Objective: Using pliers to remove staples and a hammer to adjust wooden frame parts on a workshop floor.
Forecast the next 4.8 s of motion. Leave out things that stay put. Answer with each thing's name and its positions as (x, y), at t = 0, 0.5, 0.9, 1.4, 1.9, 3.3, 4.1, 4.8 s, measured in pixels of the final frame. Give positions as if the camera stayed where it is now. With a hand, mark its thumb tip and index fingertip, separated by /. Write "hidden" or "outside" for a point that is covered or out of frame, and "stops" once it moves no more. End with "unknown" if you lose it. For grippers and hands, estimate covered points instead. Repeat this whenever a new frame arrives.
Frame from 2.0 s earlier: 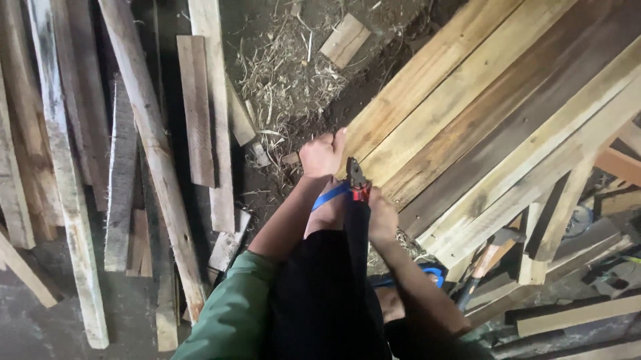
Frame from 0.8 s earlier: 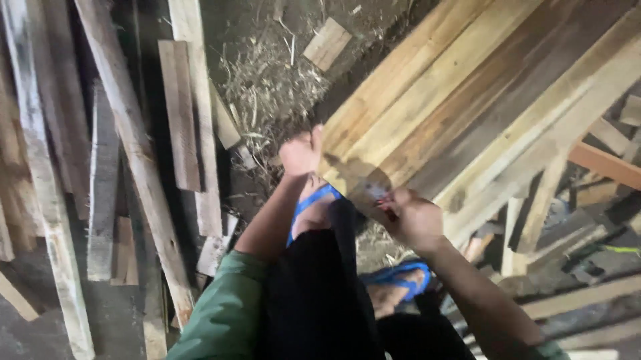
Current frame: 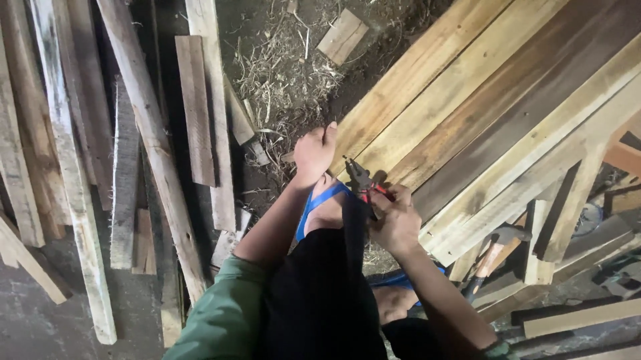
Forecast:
right hand: (369, 222)/(371, 196) (364, 211)/(362, 194) (370, 204)/(375, 188) (366, 198)/(384, 185) (368, 199)/(379, 197) (364, 205)/(373, 204) (359, 214)/(375, 204) (349, 218)/(361, 210)

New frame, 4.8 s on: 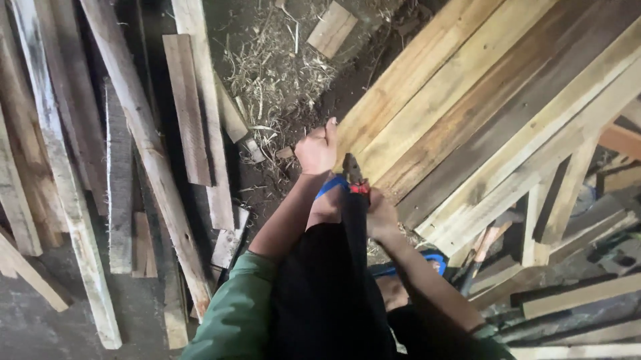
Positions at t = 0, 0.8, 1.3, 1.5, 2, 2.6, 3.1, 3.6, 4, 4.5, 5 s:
red-handled pliers: (357, 182) (416, 193) (512, 246) (512, 235) stops
wooden plank panel: (498, 90) (472, 94) (482, 116) (483, 122) (485, 106) (494, 93) (535, 21) (545, 16) (508, 62) (489, 81) (508, 73)
left hand: (334, 122)/(329, 142) (322, 120)/(321, 137) (297, 118)/(305, 126) (290, 118)/(302, 126) (316, 97)/(318, 111) (329, 106)/(318, 126) (299, 105)/(302, 133) (300, 106)/(305, 137) (316, 115)/(309, 134) (326, 140)/(314, 148) (327, 131)/(326, 143)
right hand: (349, 209)/(361, 201) (413, 210)/(418, 202) (490, 246)/(500, 249) (490, 241)/(504, 244) (492, 217)/(480, 220) (490, 205)/(477, 212) (495, 207)/(476, 203) (500, 209)/(478, 201) (505, 202)/(489, 209) (491, 207)/(491, 215) (381, 208)/(375, 209)

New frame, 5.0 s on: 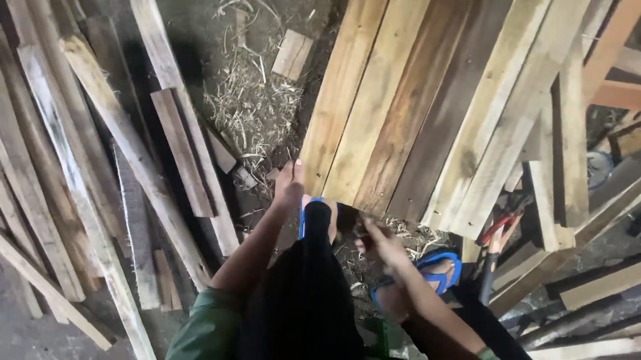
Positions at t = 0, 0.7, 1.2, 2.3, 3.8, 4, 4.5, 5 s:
red-handled pliers: (504, 223) (504, 223) (497, 222) (496, 218) (458, 209) (387, 214) (343, 193) (343, 196)
wooden plank panel: (435, 75) (427, 80) (426, 82) (426, 85) (418, 87) (422, 93) stops
left hand: (297, 160)/(303, 171) (297, 161)/(300, 167) (288, 160)/(293, 167) (285, 164)/(293, 171) (287, 153)/(303, 172) (302, 160)/(308, 178) (305, 168)/(314, 192) (312, 160)/(318, 182)
right hand: (362, 217)/(363, 221) (463, 219)/(471, 220) (475, 231)/(490, 234) (480, 228)/(478, 233) (444, 217)/(453, 209) (378, 239)/(390, 229) (348, 226)/(353, 205) (344, 224)/(366, 204)

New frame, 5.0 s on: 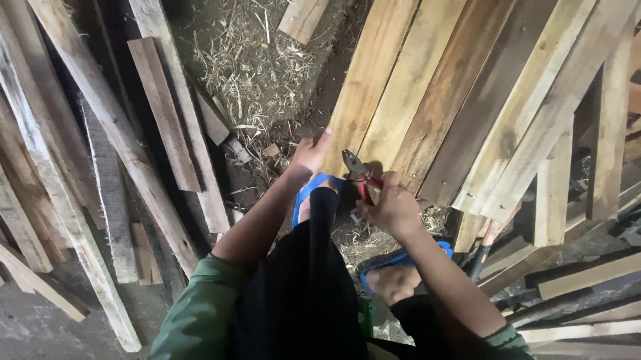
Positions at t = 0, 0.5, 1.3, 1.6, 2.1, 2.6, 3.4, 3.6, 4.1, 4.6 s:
red-handled pliers: (364, 176) (362, 175) (359, 181) (354, 182) (359, 182) (367, 179) (364, 177) (360, 166) (358, 163) (360, 160)
wooden plank panel: (485, 65) (485, 62) (486, 52) (486, 53) (485, 54) (493, 54) (476, 61) (474, 56) (474, 53) (481, 56)
left hand: (333, 130)/(333, 155) (332, 133)/(327, 149) (335, 134)/(326, 152) (334, 134)/(326, 151) (333, 134)/(325, 153) (335, 132)/(326, 149) (317, 127)/(314, 141) (319, 124)/(317, 140) (313, 122)/(315, 141) (318, 124)/(314, 144)
right hand: (358, 206)/(384, 185) (367, 198)/(386, 182) (350, 209)/(371, 193) (344, 210)/(361, 202) (350, 215)/(371, 203) (371, 209)/(390, 192) (372, 201)/(375, 188) (366, 196)/(368, 176) (375, 174)/(381, 154) (372, 178)/(386, 156)

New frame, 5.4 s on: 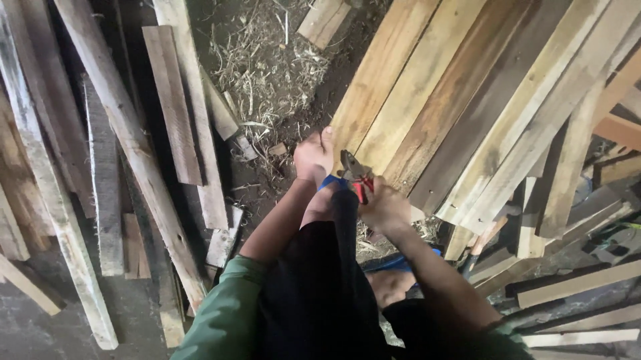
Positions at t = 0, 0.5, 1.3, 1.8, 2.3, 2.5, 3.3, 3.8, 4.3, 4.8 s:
red-handled pliers: (359, 179) (443, 215) (583, 235) (584, 225) (533, 236) (483, 249) (511, 244) stops
wooden plank panel: (493, 75) (485, 59) (477, 77) (499, 90) (498, 79) (487, 78) (488, 88) (491, 91) (482, 97) (484, 96)
left hand: (329, 129)/(321, 149) (314, 116)/(307, 137) (319, 118)/(313, 128) (326, 122)/(325, 135) (338, 110)/(331, 110) (339, 113)/(329, 118) (331, 132)/(328, 142) (338, 134)/(327, 143) (334, 136)/(325, 145) (341, 136)/(320, 134)
right hand: (360, 198)/(373, 196) (424, 232)/(432, 211) (560, 236)/(571, 240) (563, 233)/(571, 230) (517, 240)/(537, 234) (469, 256)/(478, 257) (360, 185)/(374, 156) (365, 169)/(365, 145) (441, 178)/(449, 168) (496, 204)/(512, 204)

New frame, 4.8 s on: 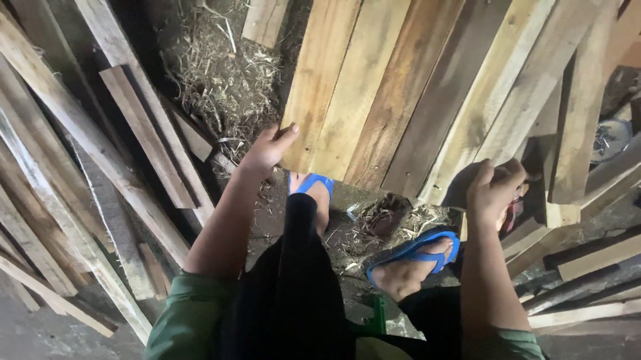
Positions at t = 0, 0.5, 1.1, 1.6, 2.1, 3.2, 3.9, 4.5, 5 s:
wooden plank panel: (443, 45) (439, 49) (450, 39) (456, 28) (457, 25) (448, 9) outside (482, 177) (551, 248)
left hand: (294, 128)/(283, 130) (292, 119)/(288, 131) (292, 117)/(290, 128) (286, 118)/(285, 124) (295, 114)/(293, 120) (292, 112)/(270, 127) (150, 143)/(121, 152) (136, 255)/(69, 253) (257, 234)/(182, 238)
right hand: (491, 164)/(511, 160) (495, 150)/(495, 162) (494, 152)/(498, 161) (494, 150)/(494, 163) (492, 150)/(493, 161) (499, 119)/(505, 129) (443, 99)/(431, 104) (352, 172)/(337, 163) outside

